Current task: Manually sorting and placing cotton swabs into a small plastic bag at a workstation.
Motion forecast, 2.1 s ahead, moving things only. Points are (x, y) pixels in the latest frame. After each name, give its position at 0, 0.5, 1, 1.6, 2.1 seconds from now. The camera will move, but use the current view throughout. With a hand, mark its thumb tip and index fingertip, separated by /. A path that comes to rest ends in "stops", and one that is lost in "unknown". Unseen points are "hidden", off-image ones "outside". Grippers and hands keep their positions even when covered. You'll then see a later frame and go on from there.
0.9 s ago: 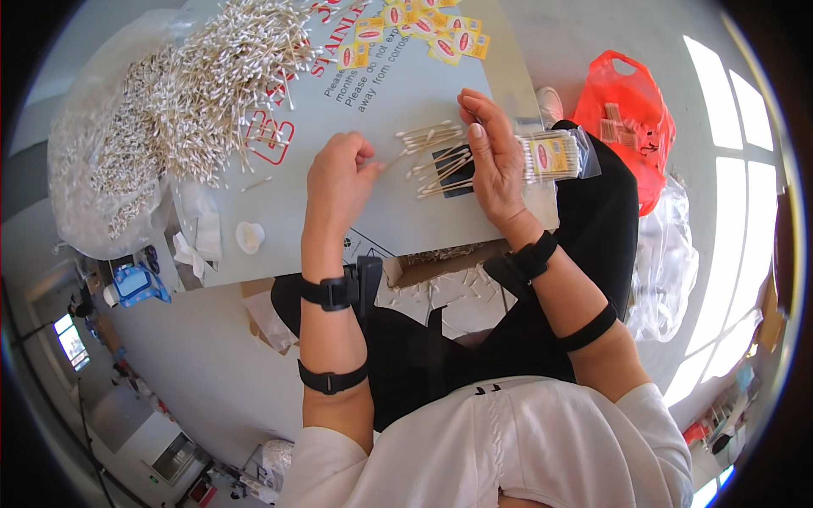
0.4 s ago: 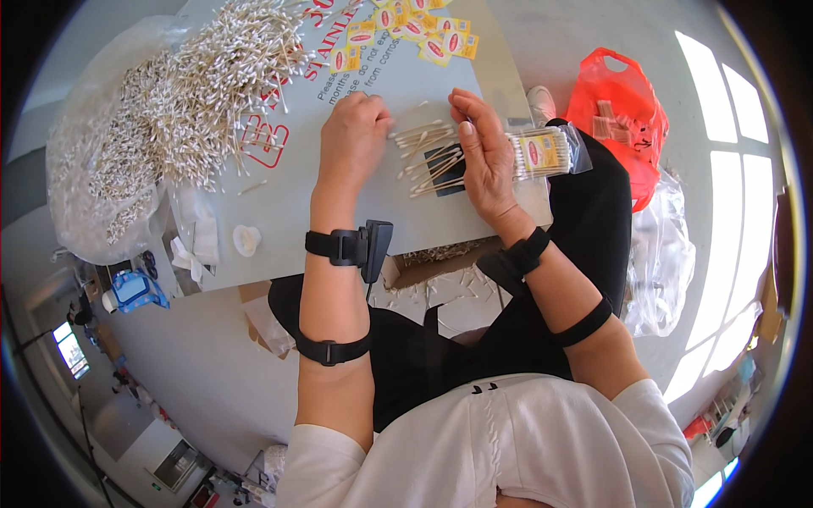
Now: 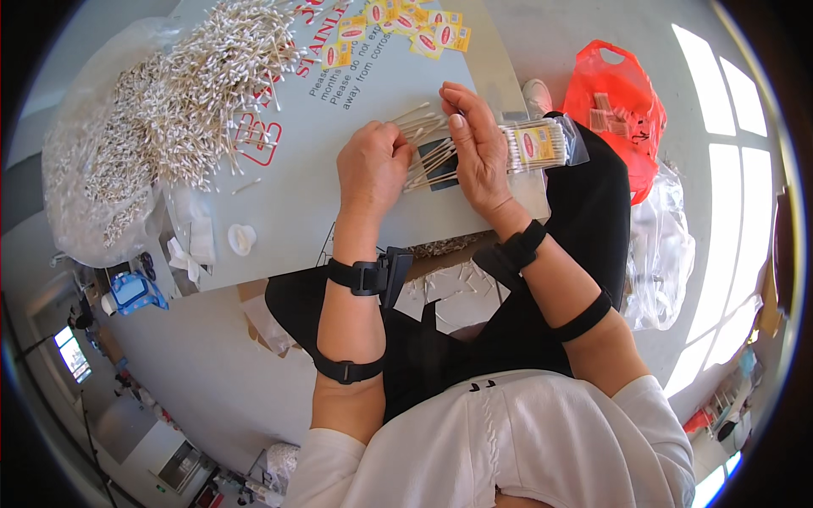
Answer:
small bunch of cotton swabs: (428, 147) (428, 147) (435, 146) (448, 158) (428, 165)
left hand: (407, 148)/(397, 148) (429, 253)/(422, 248) (410, 137)/(406, 135) (424, 149)/(423, 125) (375, 140)/(371, 106)
right hand: (454, 115)/(450, 93) (468, 106)/(456, 90) (463, 108)/(452, 92) (472, 111)/(458, 91) (469, 127)/(454, 101)

